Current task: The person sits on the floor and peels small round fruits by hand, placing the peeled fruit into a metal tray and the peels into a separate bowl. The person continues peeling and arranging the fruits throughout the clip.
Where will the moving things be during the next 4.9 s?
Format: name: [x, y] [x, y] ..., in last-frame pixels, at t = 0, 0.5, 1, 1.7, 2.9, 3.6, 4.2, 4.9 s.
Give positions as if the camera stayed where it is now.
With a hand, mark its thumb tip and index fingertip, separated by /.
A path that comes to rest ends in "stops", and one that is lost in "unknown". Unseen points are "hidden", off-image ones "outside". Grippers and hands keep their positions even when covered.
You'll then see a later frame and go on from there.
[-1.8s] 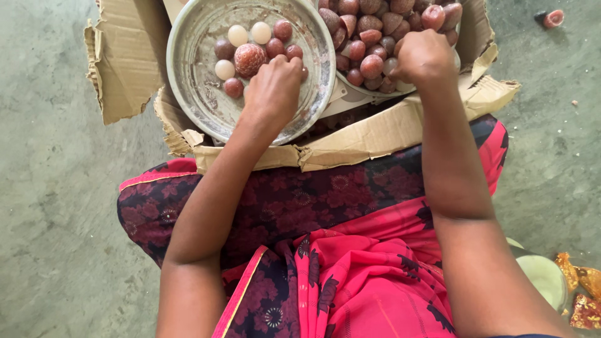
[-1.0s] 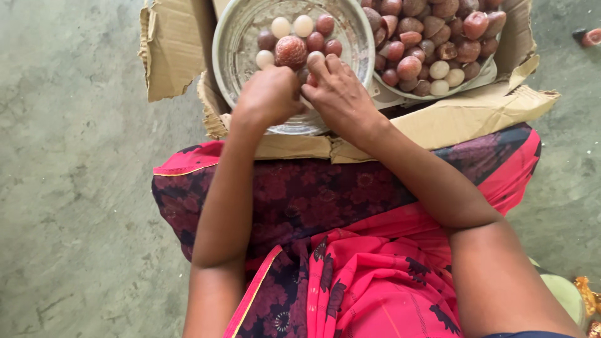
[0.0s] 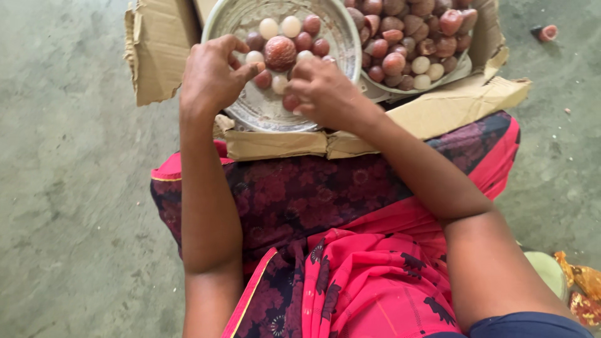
small white round fruit: [435, 71] [435, 71] hidden hidden [245, 101] [253, 98] stops
small white round fruit: [421, 65] [421, 65] [421, 65] [425, 68] [243, 90] [236, 74] [237, 83] [237, 83]
left hand: [259, 69]/[243, 51] [261, 71]/[245, 50] [262, 71]/[246, 51] [258, 70]/[242, 45] [235, 91]/[233, 83] [207, 59]/[218, 43] [216, 60]/[219, 46] [227, 66]/[217, 49]
right hand: [292, 105]/[288, 96] [412, 95]/[411, 54] [411, 89]/[412, 53] [411, 81]/[422, 61] [250, 103]/[246, 83] [241, 92]/[243, 56] [240, 92]/[232, 63] [384, 69]/[396, 50]

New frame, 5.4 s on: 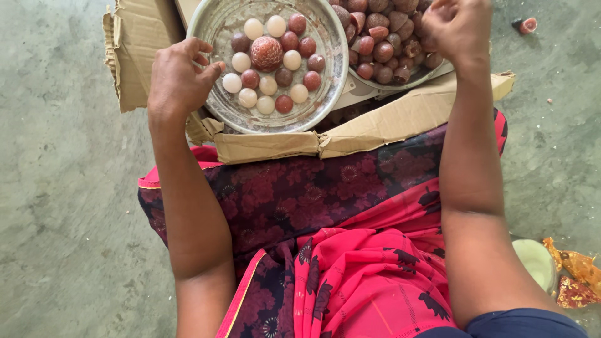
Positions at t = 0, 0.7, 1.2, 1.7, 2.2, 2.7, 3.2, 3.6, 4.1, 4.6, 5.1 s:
small dark brown round fruit: hidden hidden hidden hidden hidden [264, 64] [224, 57] [223, 56] [224, 58] [223, 56] [219, 54]
left hand: [220, 66]/[208, 49] [221, 67]/[207, 49] [221, 66]/[207, 49] [223, 66]/[209, 49] [283, 34]/[290, 33] [252, 24]/[270, 22] [208, 13]/[224, 10] [207, 13]/[224, 10] [209, 15]/[225, 11] [206, 13]/[222, 10] [199, 10]/[214, 9]
right hand: [434, 18]/[438, 13] [440, 8]/[449, 9] [423, 66]/[441, 64] [396, 36]/[409, 36] [370, 41]/[380, 35] [359, 75]/[362, 35] [364, 62]/[370, 41] [465, 8]/[455, 12] [385, 74]/[399, 63] [382, 82]/[395, 67] [425, 44]/[432, 41]

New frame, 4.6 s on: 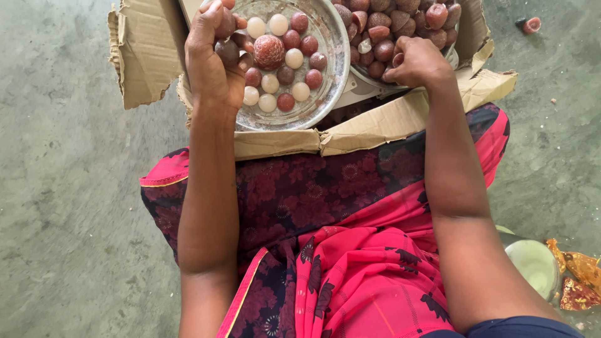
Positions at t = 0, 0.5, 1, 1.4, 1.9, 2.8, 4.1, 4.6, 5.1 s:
small purplish-brown round fruit: hidden hidden [215, 33] [220, 46] [226, 60] [218, 58] stops
small dark brown round fruit: [226, 52] [222, 49] hidden hidden hidden hidden [218, 35] stops
left hand: [210, 8]/[226, 4] [203, 5]/[218, 4] [229, 39]/[209, 18] [217, 65]/[224, 51] [226, 58]/[221, 43] [145, 1]/outside outside [154, 0]/outside outside
right hand: [386, 79]/[400, 63] [431, 39]/[438, 37] [412, 56]/[427, 55] [409, 78]/[430, 74] [401, 78]/[413, 70] [221, 13]/[228, 11] [239, 24]/[224, 15] unknown

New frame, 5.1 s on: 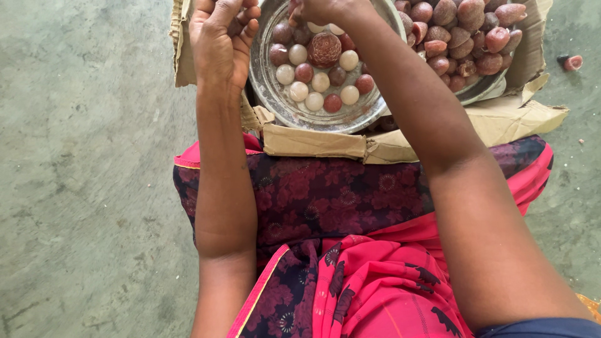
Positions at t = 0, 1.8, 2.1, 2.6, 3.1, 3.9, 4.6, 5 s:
left hand: outside outside/[248, 1] [274, 25]/[264, 22] [269, 7]/[255, 3] outside/[262, 6] outside/[258, 5] outside outside

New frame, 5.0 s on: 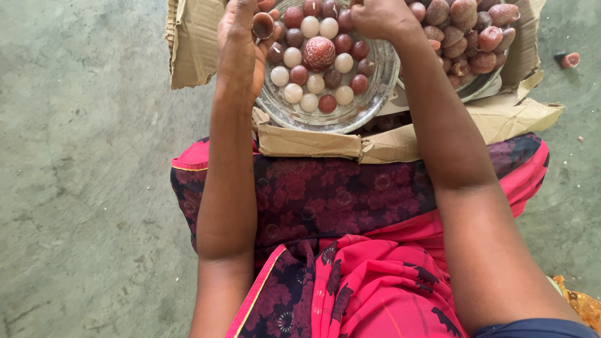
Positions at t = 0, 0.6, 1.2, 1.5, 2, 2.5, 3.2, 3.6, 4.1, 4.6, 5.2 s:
small dark brown round fruit: [263, 25] [322, 28] [365, 30] [363, 37] [367, 36] [362, 29] stops
pinkish-red round fruit: hidden hidden hidden hidden hidden hidden hidden hidden hidden [334, 64] [279, 13]
pinkish-red round fruit: hidden hidden hidden hidden hidden hidden hidden hidden hidden [368, 31] [346, 34]
left hand: outside [259, 0]/outside outside outside [254, 0]/outside [256, 2]/outside [252, 5]/outside [253, 7]/outside [252, 8]/[252, 1] [306, 17]/[327, 28] [280, 13]/outside
right hand: [356, 10]/[356, 11] [338, 18]/[349, 6] [358, 29]/[364, 14] [361, 34]/[368, 26] [364, 29]/[369, 15] [377, 28]/[374, 21] [458, 49]/[460, 45] [436, 89]/[436, 72] [414, 93]/[433, 81] [364, 54]/[370, 27] [343, 33]/[344, 16]

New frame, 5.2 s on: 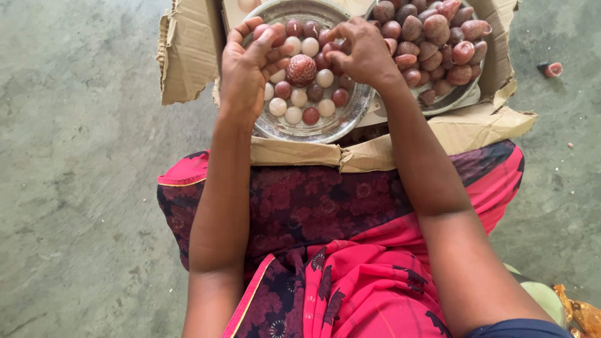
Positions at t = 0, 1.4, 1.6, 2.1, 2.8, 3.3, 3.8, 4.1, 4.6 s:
pinkish-red round fruit: [266, 35] [307, 45] stops
left hand: [267, 34]/[260, 21] [266, 36]/[260, 26] [264, 33]/[257, 22] [265, 35]/[260, 26] [266, 34]/[263, 26] [269, 34]/[265, 27] [271, 34]/[269, 27] stops
right hand: [329, 51]/[329, 35] [400, 43]/[404, 37] [423, 83]/[430, 75] [425, 87]/[435, 76] [414, 93]/[431, 77] [401, 98]/[421, 75] [390, 98]/[413, 66] [389, 95]/[416, 70] [397, 96]/[420, 72]

